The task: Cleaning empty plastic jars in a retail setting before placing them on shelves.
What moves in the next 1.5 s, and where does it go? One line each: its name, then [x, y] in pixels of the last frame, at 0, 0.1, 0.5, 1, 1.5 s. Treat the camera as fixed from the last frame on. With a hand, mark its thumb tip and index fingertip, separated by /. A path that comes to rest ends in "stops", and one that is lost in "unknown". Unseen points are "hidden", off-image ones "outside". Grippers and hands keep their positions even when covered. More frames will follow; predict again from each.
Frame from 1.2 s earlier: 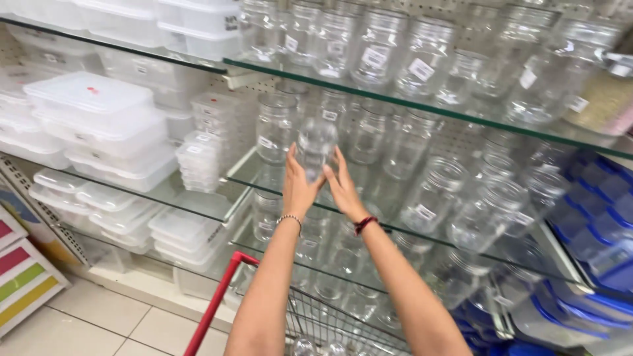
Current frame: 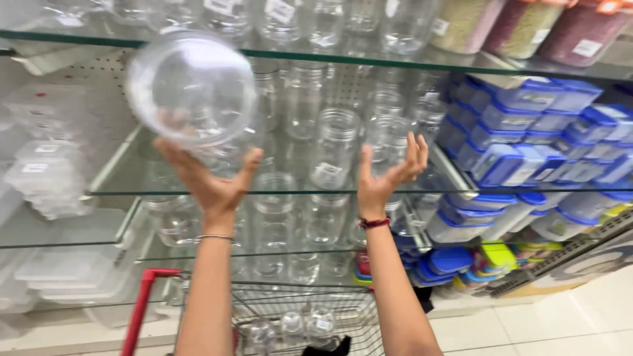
large clear plastic jar with lid: [201, 107] [278, 112] [409, 128] [367, 136] [348, 122]
clear plastic jar: [387, 146] [388, 144] [467, 146] stops
left hand: [261, 157]/[179, 122] [320, 167]/[248, 136] [438, 172]/[384, 135] [396, 159]/[337, 148] [372, 142]/[324, 137]
right hand: [364, 148]/[407, 137] [367, 150]/[416, 128] [449, 158]/[501, 132] [454, 160]/[508, 134] [454, 163]/[507, 138]

